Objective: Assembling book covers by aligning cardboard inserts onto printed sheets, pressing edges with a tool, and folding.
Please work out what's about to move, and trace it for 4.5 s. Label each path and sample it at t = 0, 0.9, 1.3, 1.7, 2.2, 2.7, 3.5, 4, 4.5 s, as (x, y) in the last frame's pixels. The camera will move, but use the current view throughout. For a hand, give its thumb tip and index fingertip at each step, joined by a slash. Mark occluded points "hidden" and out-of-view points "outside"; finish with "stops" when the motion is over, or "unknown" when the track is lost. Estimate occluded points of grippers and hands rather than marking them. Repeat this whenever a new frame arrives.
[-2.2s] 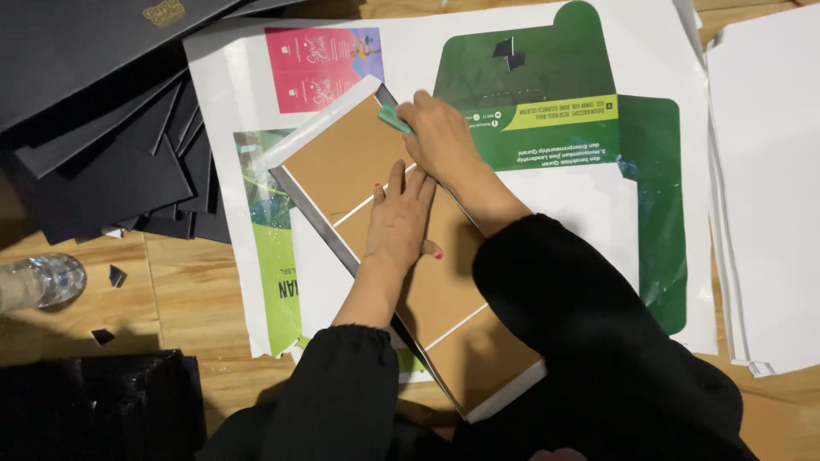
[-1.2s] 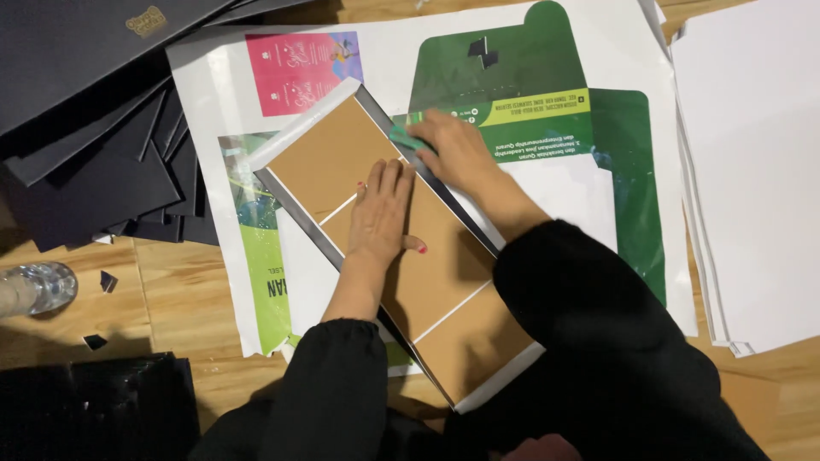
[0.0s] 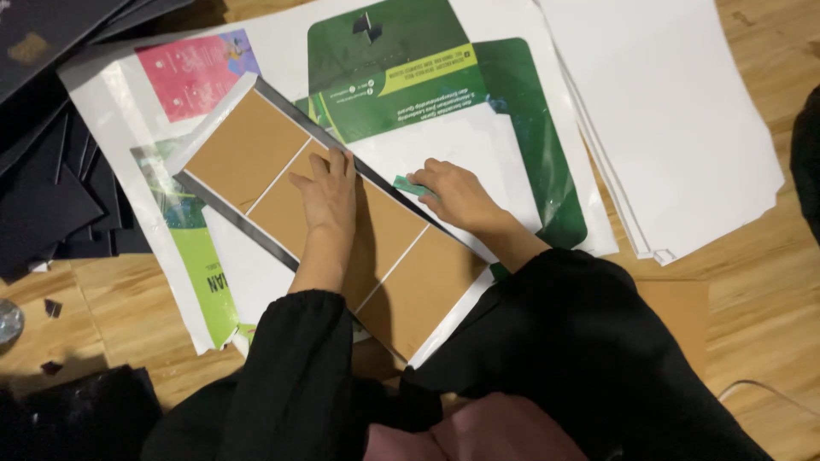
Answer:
small flat green pressing tool: (415, 188) (428, 238) (444, 270) (455, 224) (485, 281) (452, 246) (474, 271) (503, 198) (517, 181)
left hand: (339, 185)/(348, 157) (366, 193)/(372, 167) (385, 267)/(410, 216) (379, 277)/(409, 213) (387, 283)/(406, 211) (389, 279)/(397, 204) (390, 283)/(406, 203) (379, 251)/(407, 205) (390, 271)/(395, 208)
right hand: (421, 200)/(415, 185) (439, 250)/(429, 235) (454, 282)/(442, 270) (463, 239)/(455, 223) (499, 293)/(483, 279) (459, 261)/(451, 247) (480, 287)/(471, 267) (504, 204)/(516, 183) (530, 193)/(532, 173)

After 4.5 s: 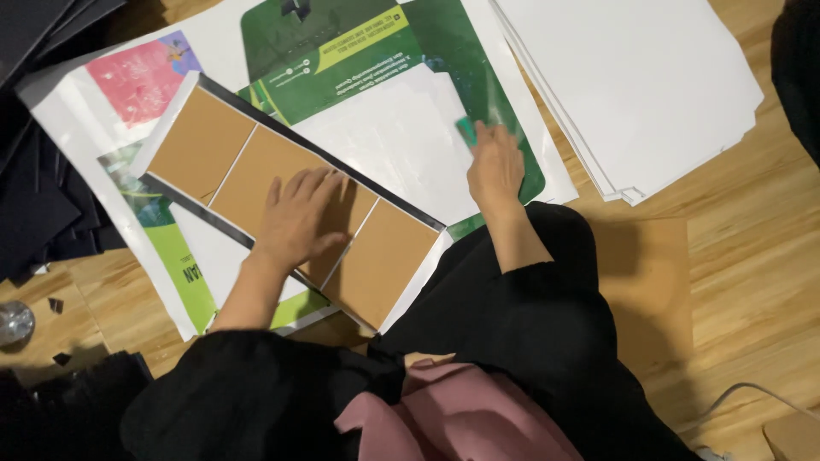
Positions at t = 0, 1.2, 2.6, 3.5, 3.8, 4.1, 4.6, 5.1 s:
brown cardboard book cover with black edges: (291, 205) (277, 202) (240, 239) (247, 251) (253, 240) (260, 230) stops
small flat green pressing tool: (471, 140) (460, 183) stops
left hand: (344, 241)/(340, 179) (314, 294)/(342, 195) (348, 285)/(341, 215) (343, 281)/(318, 200) (347, 245)/(332, 139) (367, 254)/(343, 145) (367, 249)/(343, 144) (364, 245)/(349, 137)
right hand: (480, 148)/(479, 127) (400, 229)/(414, 205) (371, 234)/(368, 211) (379, 248)/(385, 243) (385, 240)/(385, 209) (385, 237)/(385, 194) (396, 212)/(412, 193) (387, 214)/(403, 174)

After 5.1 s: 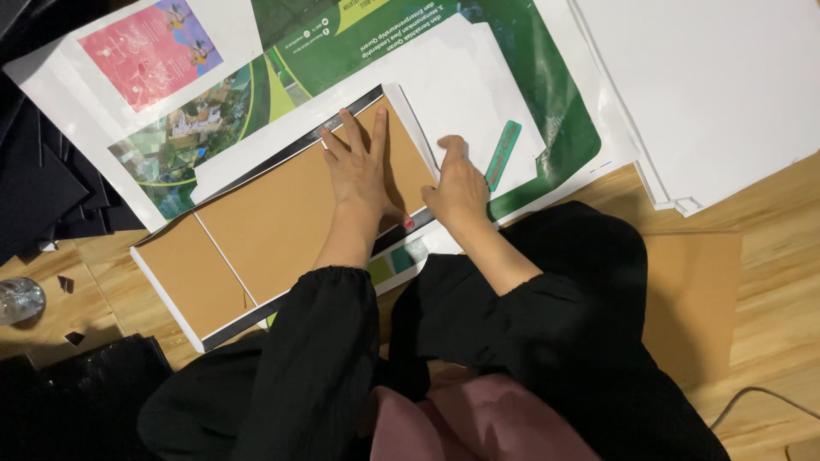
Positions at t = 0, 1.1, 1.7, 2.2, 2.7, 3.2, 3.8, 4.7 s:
left hand: (401, 228)/(380, 109) (381, 215)/(378, 110) (397, 194)/(339, 87) (398, 191)/(348, 95) (395, 194)/(350, 108) (402, 192)/(351, 110) (407, 225)/(351, 120) (411, 217)/(356, 112)
right hand: (426, 192)/(441, 147) (420, 208)/(410, 152) (417, 179)/(434, 119) (419, 178)/(434, 115) (377, 132)/(356, 101) (367, 125)/(355, 105) (424, 208)/(376, 127) (414, 175)/(429, 131)

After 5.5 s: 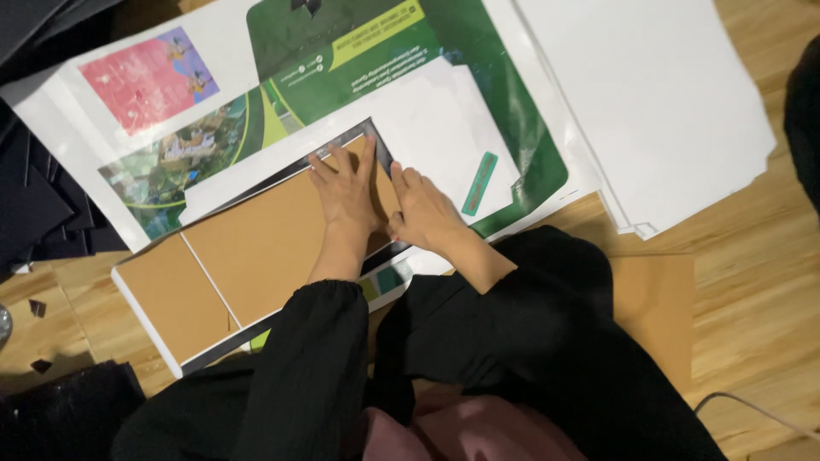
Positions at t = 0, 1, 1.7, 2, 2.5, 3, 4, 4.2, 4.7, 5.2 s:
small flat green pressing tool: (479, 183) (479, 183) (479, 183) (479, 183) (479, 183) (440, 174) (414, 179) (398, 170) (406, 180) (403, 171)
left hand: (382, 232)/(369, 140) (398, 240)/(369, 140) stops
right hand: (396, 217)/(396, 167) (430, 244)/(422, 226) (435, 238)/(438, 227) (436, 233)/(443, 228) (426, 255)/(431, 261) (443, 191)/(441, 165) (417, 201)/(414, 174) (415, 187)/(405, 166) (414, 200)/(413, 180) (420, 182)/(406, 166)

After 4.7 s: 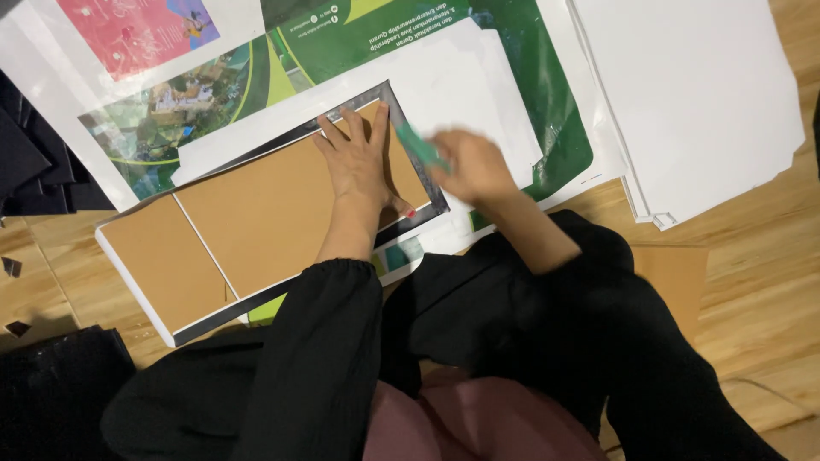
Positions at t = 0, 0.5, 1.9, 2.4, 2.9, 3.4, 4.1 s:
brown cardboard book cover with black edges: (278, 214) (279, 210) (280, 219) (283, 202) (296, 207) (287, 204) (295, 201)
small flat green pressing tool: (423, 149) (417, 139) (523, 140) (541, 126) stops
left hand: (400, 217)/(382, 107) (405, 214)/(380, 105) (409, 197)/(434, 170) (388, 184)/(423, 163) (380, 211)/(439, 171) (388, 192)/(429, 173) (426, 218)/(435, 177)
right hand: (431, 170)/(431, 149) (437, 152)/(423, 134) (519, 153)/(535, 164) (528, 139)/(546, 130) (498, 152)/(511, 140) (491, 155)/(502, 144) (486, 185)/(509, 126)

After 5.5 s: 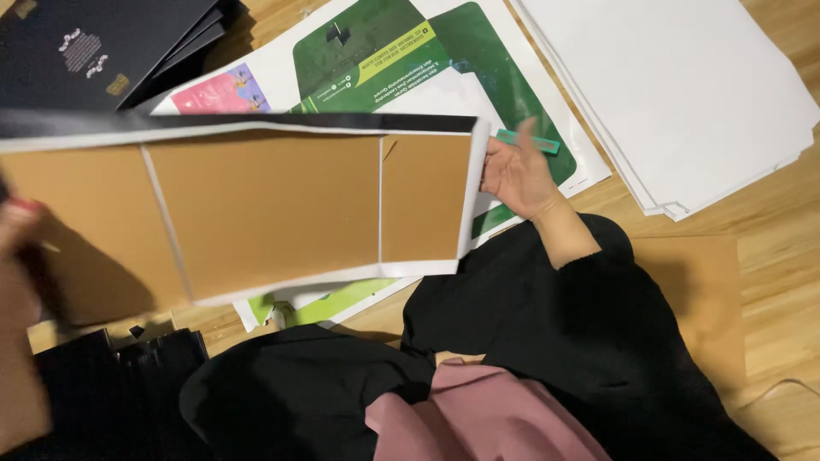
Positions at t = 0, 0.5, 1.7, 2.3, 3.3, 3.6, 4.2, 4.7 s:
brown cardboard book cover with black edges: (250, 211) (331, 226) (330, 231) (333, 227) (331, 225) (328, 228) (321, 225) (322, 224)
left hand: (72, 220)/(53, 201) (233, 250)/(186, 234) (351, 270)/(325, 176) (353, 270)/(326, 180) (386, 248)/(367, 160) (387, 253)/(369, 161) (369, 221)/(386, 152) (368, 225)/(386, 155)
right hand: (506, 142)/(453, 142) (440, 165)/(440, 129) (410, 254)/(390, 217) (407, 253)/(381, 208) (422, 212)/(446, 162) (420, 212)/(447, 175) (423, 208)/(445, 165) (426, 201)/(441, 155)

